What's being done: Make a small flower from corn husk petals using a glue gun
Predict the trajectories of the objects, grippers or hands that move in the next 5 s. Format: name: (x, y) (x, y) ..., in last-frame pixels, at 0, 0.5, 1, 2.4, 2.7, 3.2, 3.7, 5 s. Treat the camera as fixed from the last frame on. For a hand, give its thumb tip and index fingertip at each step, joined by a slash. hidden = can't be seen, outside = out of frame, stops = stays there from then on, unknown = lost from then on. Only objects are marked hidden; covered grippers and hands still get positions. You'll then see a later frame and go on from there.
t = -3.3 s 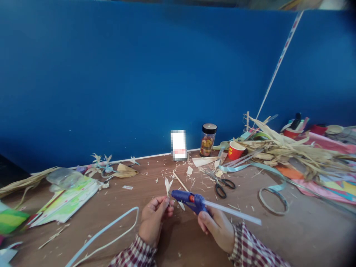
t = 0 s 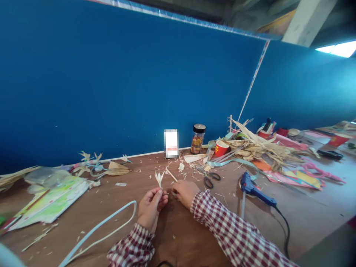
small corn husk flower: (159, 179) (163, 182) (168, 184) (171, 187) (171, 186) (171, 187) (171, 187) (167, 186)
left hand: (163, 190)/(161, 190) (167, 191)/(166, 191) (171, 194)/(171, 194) (174, 195)/(174, 196) (174, 196)/(174, 196) (174, 196)/(175, 196) (174, 196)/(175, 197) (170, 193)/(172, 197)
right hand: (175, 195)/(174, 193) (173, 188)/(173, 190) (174, 186)/(175, 186) (175, 186)/(174, 187) (174, 186)/(174, 187) (174, 187)/(174, 188) (174, 188)/(173, 189) (171, 193)/(170, 193)

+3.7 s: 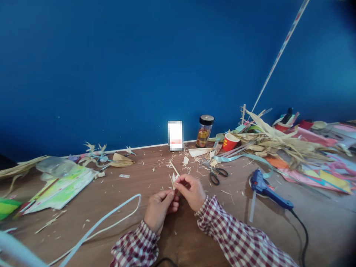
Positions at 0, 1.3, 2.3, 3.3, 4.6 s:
thin pale wooden stick: (176, 170) (176, 170) (186, 172) stops
right hand: (177, 183)/(176, 185) (173, 188)/(172, 188) (175, 186)/(173, 187) (174, 188)/(175, 188) (175, 194)/(182, 185)

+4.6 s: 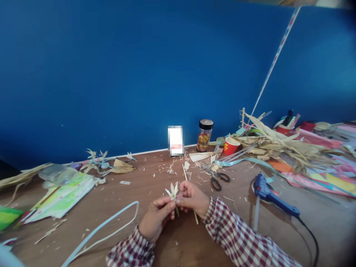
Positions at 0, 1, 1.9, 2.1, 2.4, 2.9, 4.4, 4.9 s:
small corn husk flower: (173, 193) (168, 190) (168, 192) (168, 193) (168, 192) (167, 188) (162, 189) (161, 196)
left hand: (176, 203)/(178, 203) (173, 198)/(175, 200) (174, 203)/(172, 204) (173, 203)/(171, 204) (174, 203)/(171, 205) (172, 197)/(171, 193) (170, 199)/(170, 201) (171, 206)/(169, 211)
right hand: (175, 201)/(182, 191) (173, 194)/(175, 197) (173, 201)/(175, 199) (173, 200)/(175, 200) (173, 200)/(175, 200) (173, 198)/(175, 199) (170, 201)/(172, 204) (171, 209)/(170, 210)

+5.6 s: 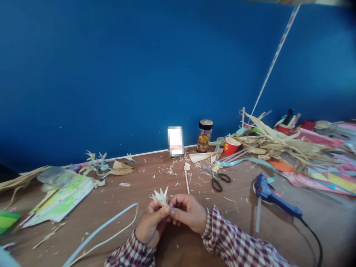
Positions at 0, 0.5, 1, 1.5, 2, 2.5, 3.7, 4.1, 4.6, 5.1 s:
small corn husk flower: (161, 198) (164, 189) (163, 190) (165, 188) (161, 187) (158, 186) (150, 184) (162, 188) stops
left hand: (170, 208)/(166, 210) (172, 199)/(171, 199) (171, 200)/(170, 200) (170, 198)/(171, 196) (168, 198)/(167, 200) (164, 194)/(165, 193) (157, 191)/(156, 191) (169, 197)/(169, 196) (172, 200)/(173, 196) (170, 199)/(171, 196)
right hand: (169, 213)/(170, 213) (168, 205)/(171, 206) (169, 203)/(172, 205) (171, 201)/(172, 204) (173, 200)/(172, 205) (173, 200)/(172, 204) (179, 192)/(177, 197) (172, 199)/(172, 203) (172, 200)/(174, 205) (171, 202)/(172, 208)

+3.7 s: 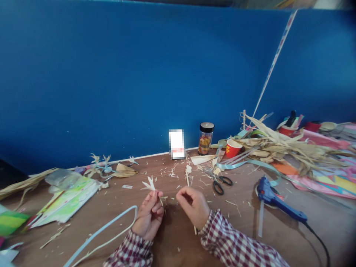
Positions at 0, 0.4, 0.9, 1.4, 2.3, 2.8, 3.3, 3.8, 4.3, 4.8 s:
small corn husk flower: (151, 186) (163, 190) (166, 189) (165, 191) (166, 195) (173, 197) (179, 192) (176, 196) (179, 192) (179, 192)
left hand: (159, 194)/(157, 194) (170, 199)/(170, 198) (173, 202)/(174, 198) (171, 201)/(173, 198) (173, 203)/(169, 209) (176, 206)/(172, 208) (176, 204)/(177, 202) (176, 205)/(175, 210) (175, 200)/(179, 210) (177, 204)/(180, 207)
right hand: (180, 194)/(179, 199) (173, 202)/(173, 205) (173, 202)/(175, 207) (172, 205)/(173, 211) (172, 207)/(170, 211) (173, 205)/(175, 199) (178, 195)/(179, 194) (176, 199)/(177, 198) (179, 193)/(179, 192) (179, 193)/(179, 192)

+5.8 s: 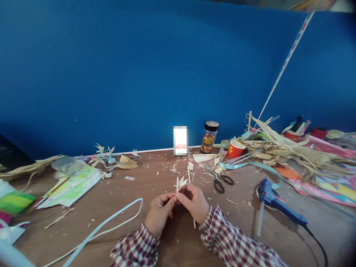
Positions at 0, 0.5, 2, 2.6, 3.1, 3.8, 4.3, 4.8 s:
small corn husk flower: (180, 185) (177, 182) (180, 182) (191, 172) (191, 172) (183, 177) stops
left hand: (178, 196)/(179, 197) (176, 195)/(178, 198) (177, 196)/(178, 199) (178, 197)/(178, 198) (170, 193)/(169, 205) (170, 192)/(174, 190) (173, 195)/(173, 190) (165, 190)/(165, 183)
right hand: (177, 193)/(177, 194) (177, 194)/(175, 193) (177, 194)/(175, 196) (186, 180)/(184, 185) (188, 179)/(187, 183) (180, 187)/(180, 191) stops

